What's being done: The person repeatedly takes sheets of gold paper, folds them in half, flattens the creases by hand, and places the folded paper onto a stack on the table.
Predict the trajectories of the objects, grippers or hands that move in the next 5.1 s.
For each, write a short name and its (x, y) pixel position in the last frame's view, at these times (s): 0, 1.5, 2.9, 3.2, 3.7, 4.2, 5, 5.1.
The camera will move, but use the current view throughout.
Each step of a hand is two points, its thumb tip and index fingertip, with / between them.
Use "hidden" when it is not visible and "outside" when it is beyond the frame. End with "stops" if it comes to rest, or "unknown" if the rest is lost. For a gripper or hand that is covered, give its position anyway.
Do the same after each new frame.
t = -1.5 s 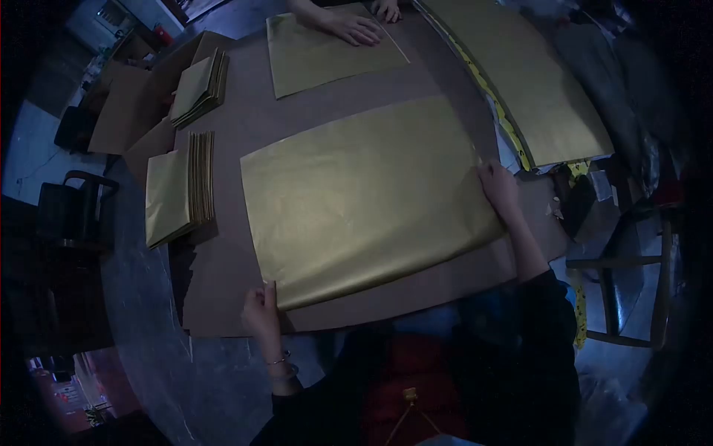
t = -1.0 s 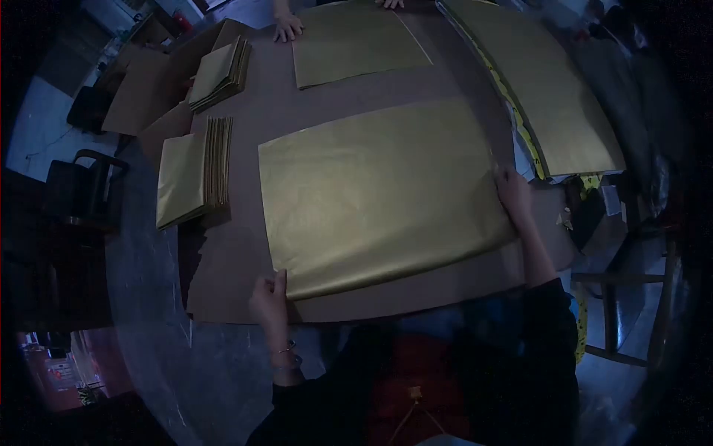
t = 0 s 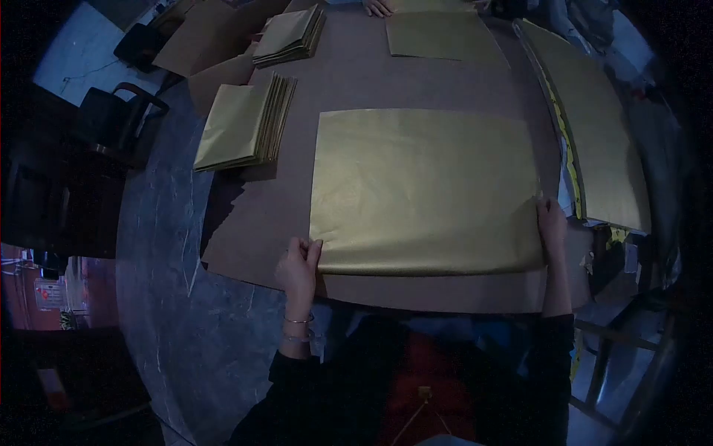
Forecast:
gold paper sheet: (430, 191) (436, 200) (429, 200) (426, 199) (436, 200) (437, 206) (436, 201) (437, 200)
left hand: (318, 242)/(305, 251) (362, 256)/(354, 224) (325, 270)/(299, 224) (313, 270)/(295, 232) (317, 268)/(320, 255) (318, 269)/(319, 254) (426, 301)/(428, 274) (429, 303)/(429, 275)
right hand: (540, 198)/(545, 205) (342, 242)/(347, 216) (561, 235)/(551, 216) (558, 234)/(552, 216) (330, 305)/(335, 268) (503, 294)/(517, 269) (539, 257)/(546, 264) (544, 254)/(544, 260)

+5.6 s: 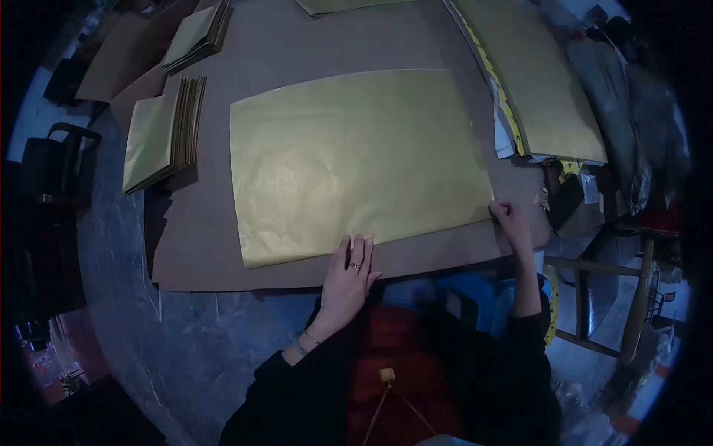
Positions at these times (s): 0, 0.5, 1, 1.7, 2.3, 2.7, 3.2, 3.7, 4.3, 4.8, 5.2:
gold paper sheet: (362, 163) (362, 163) (352, 158) (284, 168) (285, 175) (284, 172) (283, 173) (280, 175) (282, 173) (287, 171) (290, 169)
left hand: (377, 274)/(368, 241) (377, 273)/(368, 241) (382, 274)/(374, 242) (376, 272)/(378, 248) (379, 272)/(379, 248) (373, 298)/(377, 282) (268, 276)/(259, 263) (264, 278)/(250, 263) (264, 277)/(253, 263) (273, 264)/(261, 259) (274, 258)/(263, 244)
right hand: (492, 203)/(496, 208) (491, 201)/(498, 207) (493, 205)/(483, 197) (265, 252)/(244, 233) (271, 262)/(249, 242) (268, 264)/(248, 241) (268, 260)/(253, 230) (269, 258)/(251, 228) (268, 258)/(252, 227) (272, 249)/(262, 218) (332, 177)/(338, 145)

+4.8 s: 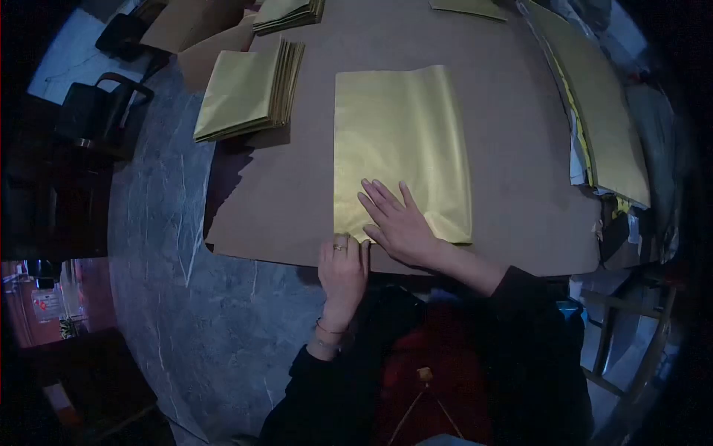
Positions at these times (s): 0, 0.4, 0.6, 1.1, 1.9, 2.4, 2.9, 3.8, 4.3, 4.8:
left hand: (366, 245)/(355, 236) (365, 239)/(359, 221) (367, 239)/(358, 223) (367, 239)/(358, 224) (366, 238)/(356, 225) (370, 237)/(361, 223) (394, 236)/(363, 220) (393, 233)/(363, 211) (393, 233)/(363, 211) (394, 236)/(380, 217)
right hand: (368, 229)/(363, 195) (440, 169)/(451, 140) (440, 168)/(451, 140) (440, 168)/(449, 142) (441, 167)/(449, 139) (439, 169)/(446, 142) (446, 141)/(445, 116) (458, 175)/(462, 148) (463, 228)/(470, 191) (451, 236)/(448, 195)

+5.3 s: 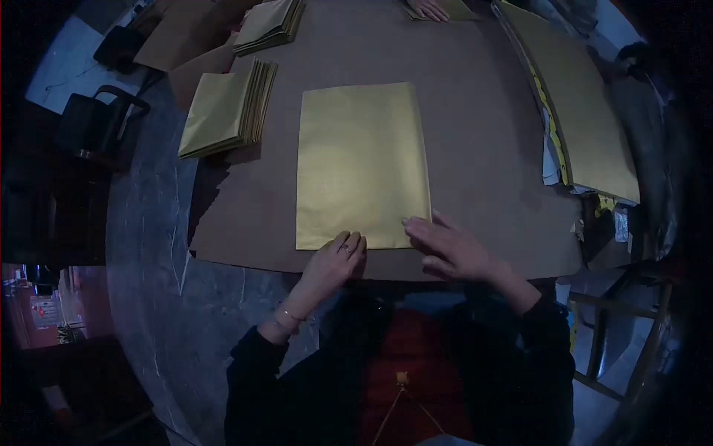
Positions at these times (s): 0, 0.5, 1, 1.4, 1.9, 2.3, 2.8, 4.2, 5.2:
gold paper sheet: (363, 165) (368, 184) (370, 232) (363, 207) (357, 189) (355, 190) stops
left hand: (354, 257)/(359, 236) (358, 277)/(367, 261) (392, 296)/(404, 275) (342, 250)/(351, 222) (299, 238)/(305, 234) (309, 244)/(303, 249) (311, 242)/(302, 252) (321, 246)/(327, 228) (354, 230)/(338, 198)
right hand: (422, 265)/(405, 232) (441, 215)/(423, 193) (444, 253)/(423, 234) (441, 230)/(432, 223) (424, 187)/(431, 184) (419, 185)/(427, 164) (423, 186)/(419, 168) (430, 191)/(419, 169) (379, 171)/(382, 144)

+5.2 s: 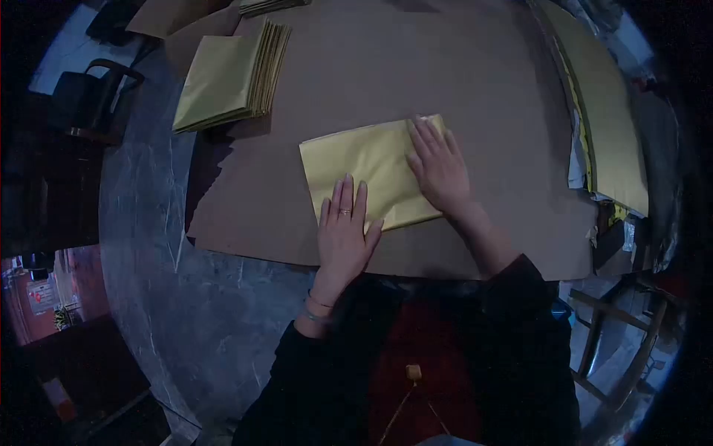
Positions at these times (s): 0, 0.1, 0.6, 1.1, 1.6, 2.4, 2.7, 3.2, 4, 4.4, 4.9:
left hand: (379, 221)/(363, 184) (378, 221)/(362, 184) (408, 209)/(393, 173) (413, 164)/(399, 130) (392, 163)/(373, 129) (353, 161)/(328, 132) (350, 160)/(321, 132) (332, 155)/(299, 133) (402, 202)/(388, 169) (362, 214)/(334, 182) (360, 215)/(337, 182)
right hand: (410, 157)/(415, 126) (425, 147)/(432, 118) (426, 145)/(434, 118) (427, 145)/(434, 118) (425, 147)/(434, 119) (412, 163)/(414, 132) (420, 155)/(428, 124) (428, 153)/(430, 125) (427, 154)/(430, 125) (427, 154)/(431, 125) (351, 212)/(341, 170)

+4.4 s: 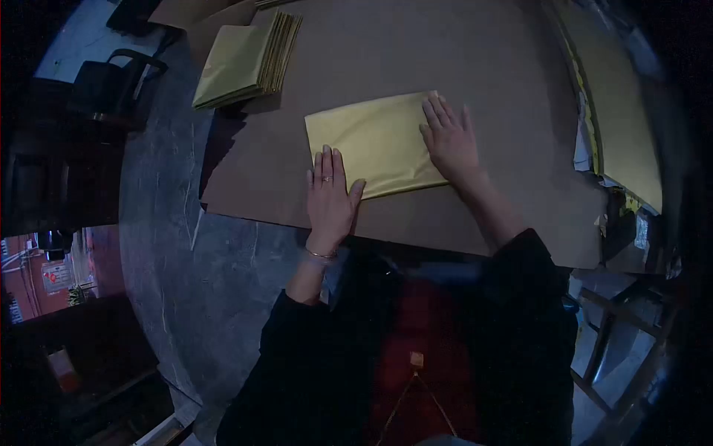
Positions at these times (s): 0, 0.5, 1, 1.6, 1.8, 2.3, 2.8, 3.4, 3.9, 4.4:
gold paper sheet: (379, 147) (387, 142) (388, 144) (381, 149) (379, 151) (375, 171) (177, 68) (223, 99) (237, 61) (234, 57)
left hand: (361, 182)/(334, 151) (359, 183)/(337, 151) (361, 181)/(334, 151) (361, 182)/(333, 151) (359, 181)/(326, 152) (403, 209)/(405, 205) (232, 97)/(234, 89) (199, 80)/(191, 80) (201, 80)/(196, 81) (200, 79)/(198, 79)
right hand: (424, 127)/(428, 100) (345, 175)/(338, 137) (416, 159)/(412, 121) (433, 115)/(431, 89) (434, 98)/(432, 71) (435, 140)/(450, 126) (465, 167)/(458, 167) (462, 212)/(459, 206) stops

